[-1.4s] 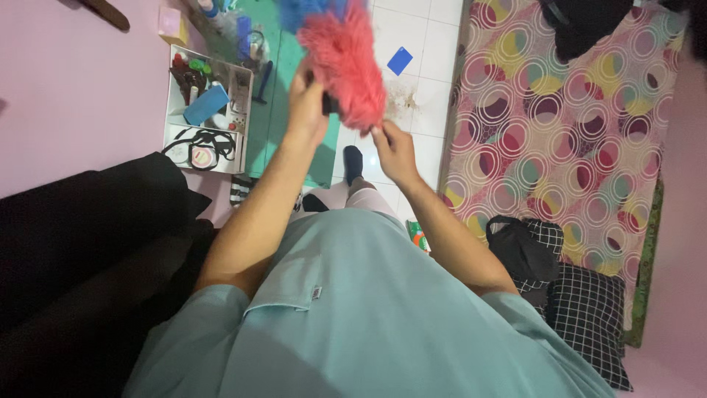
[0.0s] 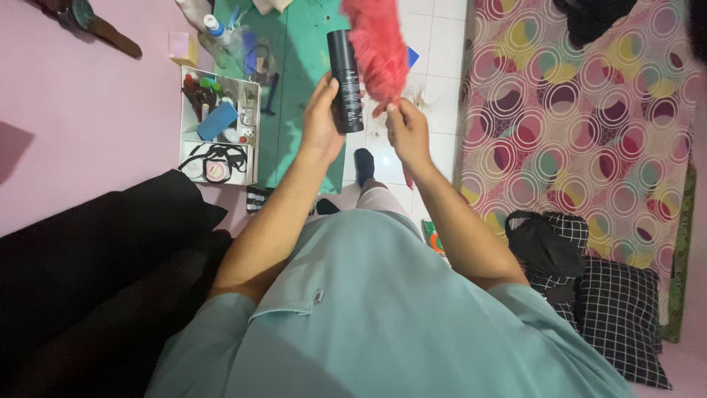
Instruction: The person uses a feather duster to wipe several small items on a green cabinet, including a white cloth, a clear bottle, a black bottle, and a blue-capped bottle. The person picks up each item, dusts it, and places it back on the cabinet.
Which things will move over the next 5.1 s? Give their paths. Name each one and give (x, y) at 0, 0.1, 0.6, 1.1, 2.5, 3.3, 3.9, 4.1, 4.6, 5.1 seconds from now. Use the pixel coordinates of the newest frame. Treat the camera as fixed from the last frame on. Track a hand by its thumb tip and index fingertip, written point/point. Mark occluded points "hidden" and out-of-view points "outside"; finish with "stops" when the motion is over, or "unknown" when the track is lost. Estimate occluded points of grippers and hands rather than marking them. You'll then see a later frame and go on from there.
multicolored feather duster: (376, 33) (385, 31) (350, 59) (338, 86) (310, 49) (360, 86) (346, 81) (382, 102) (395, 92) (369, 152)
black spray bottle: (346, 81) (337, 76) (339, 117) (328, 130) (311, 106) (303, 63) (302, 80) (292, 83) (383, 153) (356, 87)
left hand: (335, 83)/(343, 68) (335, 80)/(339, 66) (330, 90)/(331, 78) (325, 96)/(335, 93) (301, 84)/(309, 78) (318, 76)/(298, 57) (330, 104)/(315, 88) (293, 89)/(281, 72) (372, 134)/(381, 121) (338, 123)/(354, 119)
right hand: (389, 108)/(381, 116) (391, 107)/(381, 116) (373, 135)/(371, 147) (379, 153)/(378, 154) (371, 115)/(367, 122) (395, 159)/(387, 162) (393, 146)/(383, 148) (431, 168)/(426, 171) (424, 150)/(420, 148) (424, 205)/(421, 202)

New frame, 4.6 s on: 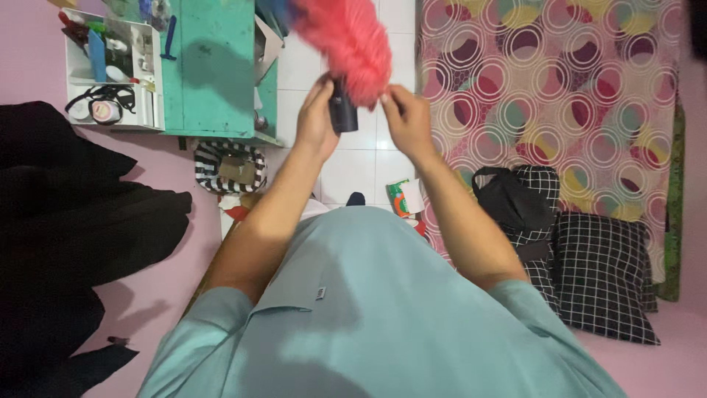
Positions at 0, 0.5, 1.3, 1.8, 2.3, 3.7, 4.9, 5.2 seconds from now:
multicolored feather duster: (345, 31) (326, 104) outside (264, 13) outside outside outside outside
black spray bottle: (342, 105) (307, 33) (305, 64) (260, 58) (263, 36) outside (203, 13) (203, 17)
left hand: (327, 83)/(337, 69) (292, 75)/(309, 71) (287, 60)/(305, 64) (246, 32)/(247, 22) (263, 43)/(257, 24) (186, 18)/outside (215, 32)/outside (215, 33)/outside
right hand: (381, 96)/(378, 94) (388, 157)/(385, 154) (367, 81)/(364, 89) (317, 101)/(313, 107) (304, 69)/(302, 79) (322, 60)/(322, 67) (318, 40)/(320, 46) (317, 40)/(317, 45)

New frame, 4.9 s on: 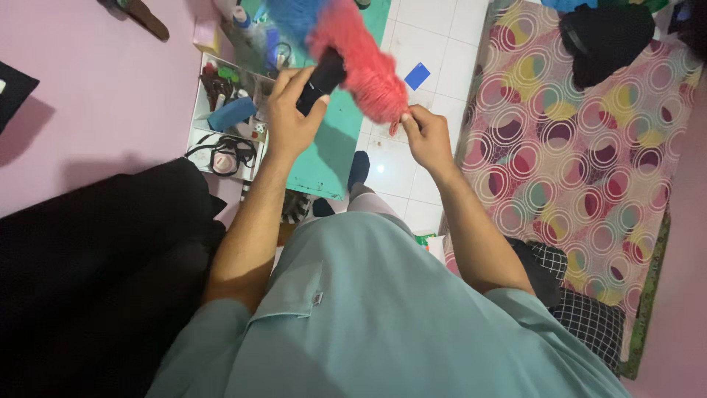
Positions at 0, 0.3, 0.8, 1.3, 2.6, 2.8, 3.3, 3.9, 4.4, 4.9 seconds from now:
multicolored feather duster: (356, 53) (356, 54) (348, 57) (355, 56) (352, 57) (351, 55) (355, 72) (318, 70) (349, 56) (356, 57)
black spray bottle: (320, 82) (318, 84) (312, 90) (317, 89) (314, 86) (304, 80) (301, 76) (314, 107) (353, 99) (344, 85)
left hand: (324, 98)/(313, 64) (323, 99)/(312, 68) (321, 102)/(310, 76) (322, 103)/(309, 76) (307, 86)/(306, 80) (299, 83)/(294, 75) (299, 80)/(285, 64) (310, 96)/(304, 82) (346, 86)/(335, 76) (342, 74)/(330, 63)
right hand: (404, 116)/(402, 120) (403, 117)/(400, 119) (396, 120)/(392, 125) (396, 122)/(392, 128) (385, 129)/(380, 136) (386, 131)/(385, 141) (396, 142)/(392, 147) (375, 133)/(373, 144) (401, 116)/(401, 130) (406, 121)/(401, 138)

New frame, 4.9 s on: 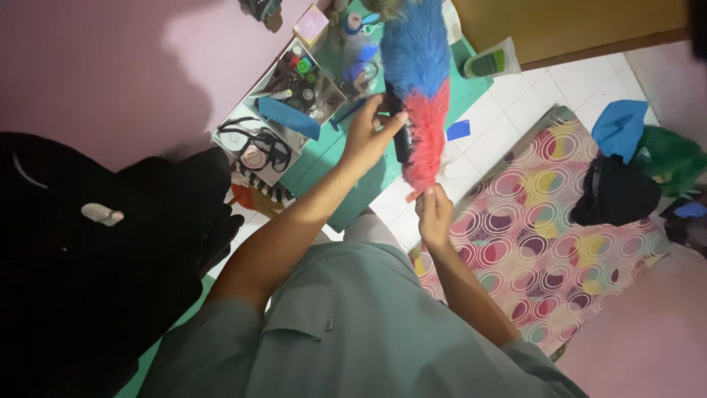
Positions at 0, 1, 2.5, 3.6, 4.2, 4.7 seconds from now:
multicolored feather duster: (423, 106) (460, 78) (450, 76) (427, 95) (421, 105) (437, 98)
black spray bottle: (399, 127) (422, 148) (412, 137) (400, 143) (396, 143) (389, 112)
left hand: (404, 118)/(399, 100) (426, 147)/(423, 126) (416, 134)/(415, 118) (409, 127)/(405, 110) (405, 124)/(399, 101) (398, 124)/(394, 94)
right hand: (429, 188)/(415, 199) (449, 162)/(436, 170) (435, 158)/(423, 160) (429, 172)/(419, 177) (423, 176)/(409, 186) (452, 175)/(447, 185)

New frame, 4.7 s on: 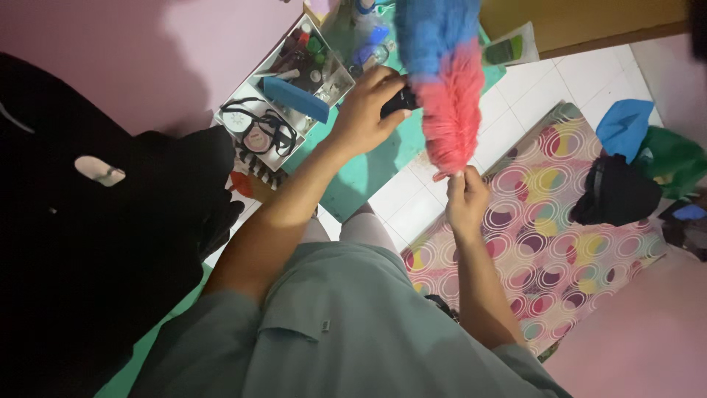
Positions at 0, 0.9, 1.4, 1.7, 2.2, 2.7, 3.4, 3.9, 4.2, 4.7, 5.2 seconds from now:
multicolored feather duster: (449, 88) (448, 83) (456, 63) (476, 92) (530, 160) (491, 184) (491, 171) (490, 163) (470, 144) (462, 138) (469, 161)
black spray bottle: (400, 99) (407, 112) (421, 116) (398, 89) (415, 66) (431, 37) (425, 38) (440, 25) stops
left hand: (408, 112)/(406, 80) (412, 129)/(416, 96) (416, 132)/(424, 101) (408, 95)/(404, 63) (436, 83)/(435, 53) (452, 54)/(457, 27) (448, 52)/(457, 24) (418, 78)/(418, 50) (383, 39)/(385, 16) outside outside
right hand: (456, 170)/(450, 179) (454, 162)/(446, 173) (450, 143)/(441, 153) (458, 164)/(445, 171) (481, 191)/(471, 188) (461, 203)/(458, 205) (459, 197)/(458, 199) (464, 179)/(463, 178) (452, 156)/(449, 157) (441, 154)/(438, 155) (446, 175)/(442, 181)

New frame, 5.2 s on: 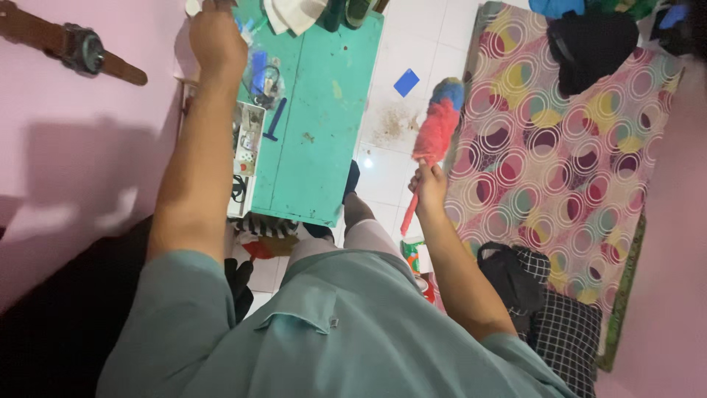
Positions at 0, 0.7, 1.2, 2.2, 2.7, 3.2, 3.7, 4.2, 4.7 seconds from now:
multicolored feather duster: (435, 133) (408, 131) (449, 204) (508, 185) (470, 169) (458, 149) (401, 141) (406, 100) (394, 108)
white and blue bottle: hidden hidden (430, 129) (466, 170) (468, 206) (424, 143) (374, 161) (356, 124) (317, 76)
left hand: (226, 28)/(229, 8) (350, 43)/(365, 37) (401, 85)/(394, 85) (437, 157)/(427, 153) (463, 188)/(456, 173) (405, 109)/(405, 95) (357, 104)/(369, 111) (353, 94)/(358, 89) (317, 51)/(281, 34)
right hand: (422, 159)/(423, 166) (428, 207)/(426, 205) (488, 258)/(495, 256) (499, 251)/(496, 252) (484, 241)/(482, 241) (466, 226)/(460, 223) (431, 212)/(430, 208) (426, 181)/(426, 184) (429, 174)/(428, 172)

